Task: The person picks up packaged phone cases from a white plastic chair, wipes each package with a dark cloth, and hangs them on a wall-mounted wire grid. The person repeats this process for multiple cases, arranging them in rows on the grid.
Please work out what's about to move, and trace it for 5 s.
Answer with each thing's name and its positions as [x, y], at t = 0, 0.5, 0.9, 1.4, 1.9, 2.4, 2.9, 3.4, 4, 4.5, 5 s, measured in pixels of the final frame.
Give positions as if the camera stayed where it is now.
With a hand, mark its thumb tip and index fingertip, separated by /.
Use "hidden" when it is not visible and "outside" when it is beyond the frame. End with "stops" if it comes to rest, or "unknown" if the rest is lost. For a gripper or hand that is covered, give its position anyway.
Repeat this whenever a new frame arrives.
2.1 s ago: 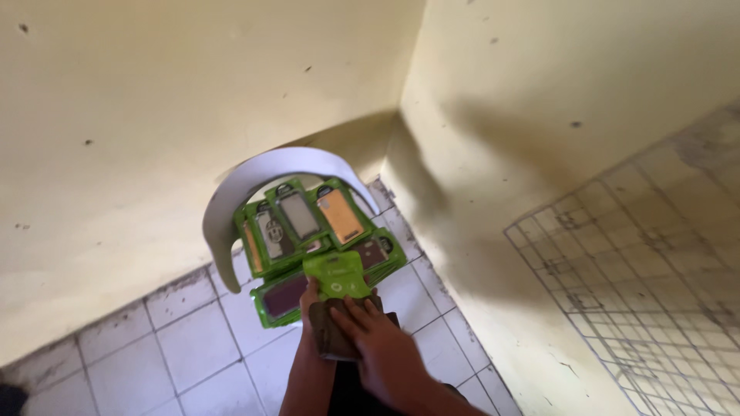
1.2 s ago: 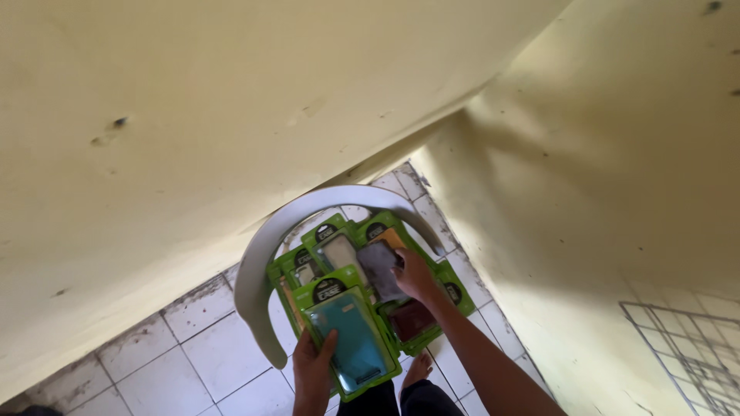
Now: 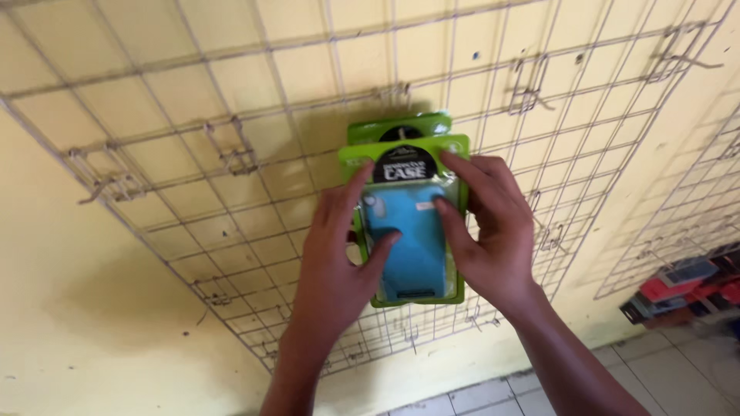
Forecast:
blue phone case in green package: [407, 223] [404, 231] [397, 227] [428, 254] hidden hidden hidden hidden hidden hidden hidden
left hand: [397, 238]/[368, 164] [401, 239]/[368, 163] [393, 243]/[367, 177] outside/[235, 405] outside outside outside outside outside outside outside
right hand: [443, 206]/[446, 157] [438, 202]/[439, 153] [434, 218]/[437, 170] outside/[300, 408] outside outside outside outside outside outside outside

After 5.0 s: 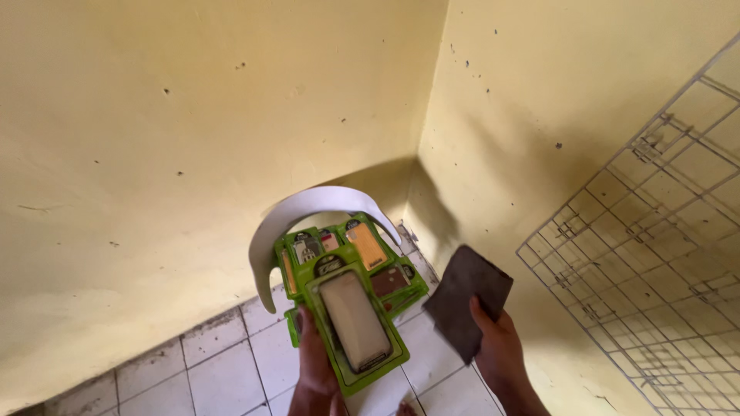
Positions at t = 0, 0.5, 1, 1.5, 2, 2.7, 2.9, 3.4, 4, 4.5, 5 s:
dark cloth: [467, 300] [361, 303] [455, 327] [460, 265] [362, 297] [426, 314] [390, 340] [362, 287] [361, 272] stops
clear phone case in green package: [351, 318] [356, 284] [393, 292] [382, 316] [363, 292] [364, 285] [325, 305] [291, 347] [389, 307] outside outside
left hand: [304, 306]/[344, 289] [321, 288]/[360, 265] [353, 283]/[371, 276] [343, 284]/[378, 276] [320, 271]/[354, 254] [317, 291]/[334, 279] [292, 304]/[296, 296] [269, 334]/[278, 333] [382, 284]/[386, 288] outside outside
right hand: [476, 297]/[464, 287] [344, 338]/[334, 288] [434, 333]/[431, 320] [456, 279]/[458, 251] [348, 328]/[337, 280] [408, 315]/[410, 310] [386, 333]/[386, 337] [373, 289]/[375, 285] [435, 299]/[446, 280] outside outside

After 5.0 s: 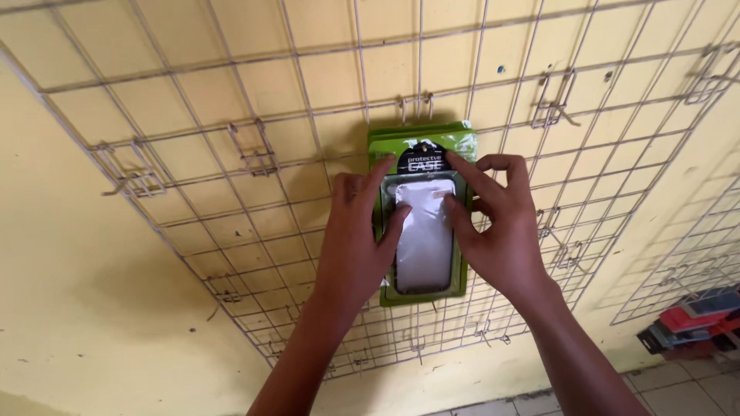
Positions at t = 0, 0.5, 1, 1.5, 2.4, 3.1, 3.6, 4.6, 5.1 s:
clear phone case in green package: [423, 220] [429, 214] [446, 232] stops
left hand: [410, 211]/[392, 156] [417, 220]/[396, 167] [286, 392]/[254, 354] outside outside outside outside outside outside
right hand: [449, 200]/[449, 155] [452, 219]/[458, 174] [338, 387]/[326, 361] outside outside outside outside outside outside

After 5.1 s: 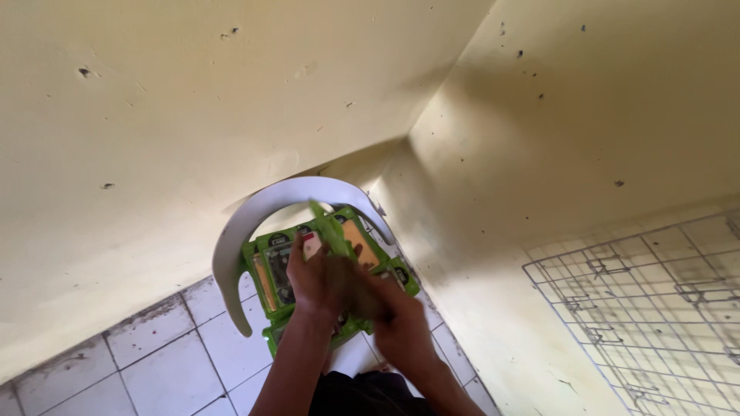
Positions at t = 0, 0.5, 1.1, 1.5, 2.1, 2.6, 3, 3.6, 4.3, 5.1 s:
dark cloth: [353, 289] [440, 235] [366, 250] [350, 262] hidden hidden hidden hidden [356, 269] [352, 282]
Juventus phone case in green package: [341, 260] [341, 261] [277, 317] [307, 328] [631, 386] outside outside outside hidden hidden
left hand: [300, 240]/[341, 235] [340, 259]/[338, 245] [270, 313]/[269, 296] [296, 317]/[292, 305] [634, 371]/[637, 323] outside outside outside [327, 283]/[320, 270] [285, 310]/[272, 299]
right hand: [375, 309]/[368, 271] [438, 266]/[435, 229] [367, 242]/[370, 250] [361, 258]/[364, 240] [678, 407]/outside outside outside outside [415, 276]/[414, 262] [362, 287]/[367, 287]

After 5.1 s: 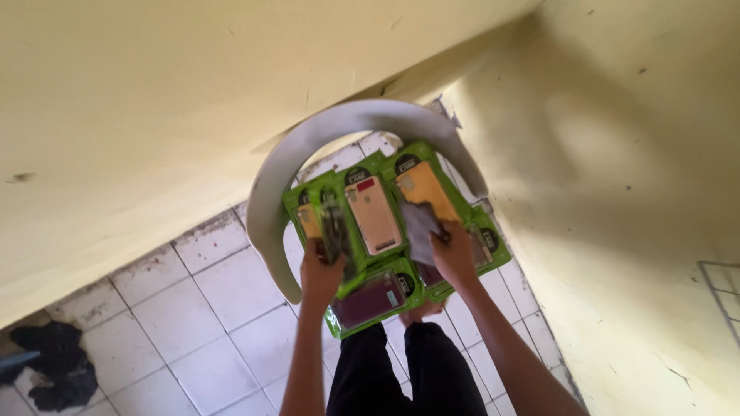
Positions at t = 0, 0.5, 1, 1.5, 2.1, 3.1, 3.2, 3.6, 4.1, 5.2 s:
dark cloth: [421, 231] [407, 287] [585, 322] [617, 290] [666, 328] [467, 387] [511, 339] [415, 256] [384, 237] hidden
dark patterned phone case in green package: [334, 235] [392, 272] [461, 291] [509, 326] [505, 361] [432, 279] [450, 316] [300, 319] [335, 332] hidden
left hand: [341, 258]/[325, 242] [364, 287]/[398, 256] [433, 279]/[416, 200] [465, 301]/[472, 226] [453, 321]/[497, 285] [375, 259]/[422, 230] [386, 277]/[393, 238] [285, 307]/[284, 295] [307, 314]/[315, 301] unknown
right hand: [432, 236]/[437, 235] [399, 337]/[399, 274] [599, 327]/[594, 279] [634, 296]/[599, 257] [682, 339]/[633, 292] [482, 406]/[487, 391] [478, 344]/[479, 315] [418, 261]/[418, 251] [397, 247]/[403, 223] unknown

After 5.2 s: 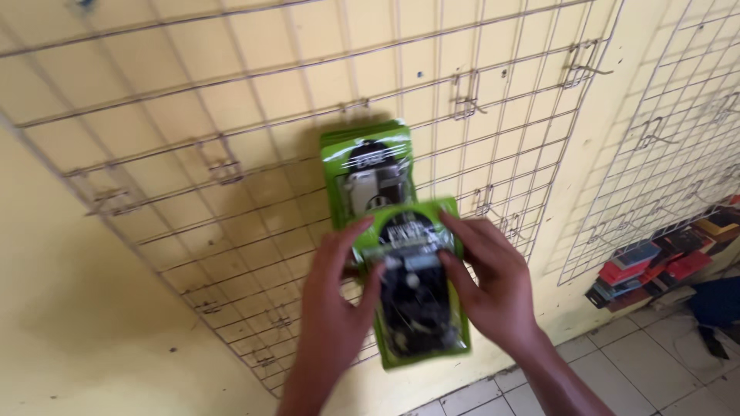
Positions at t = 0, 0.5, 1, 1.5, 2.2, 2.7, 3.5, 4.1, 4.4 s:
Juventus phone case in green package: [372, 191] [377, 200] [381, 209] [377, 185] [377, 196] hidden hidden hidden hidden
dark patterned phone case in green package: [415, 287] [384, 221] [390, 273] outside stops
left hand: [385, 268]/[366, 217] [355, 193]/[340, 153] [350, 203]/[347, 158] [352, 190]/[344, 155] [347, 235]/[322, 197] outside outside outside outside
right hand: [443, 259]/[442, 211] [403, 190]/[395, 142] [406, 201]/[395, 153] [407, 197]/[402, 162] [388, 248]/[383, 217] outside outside outside outside

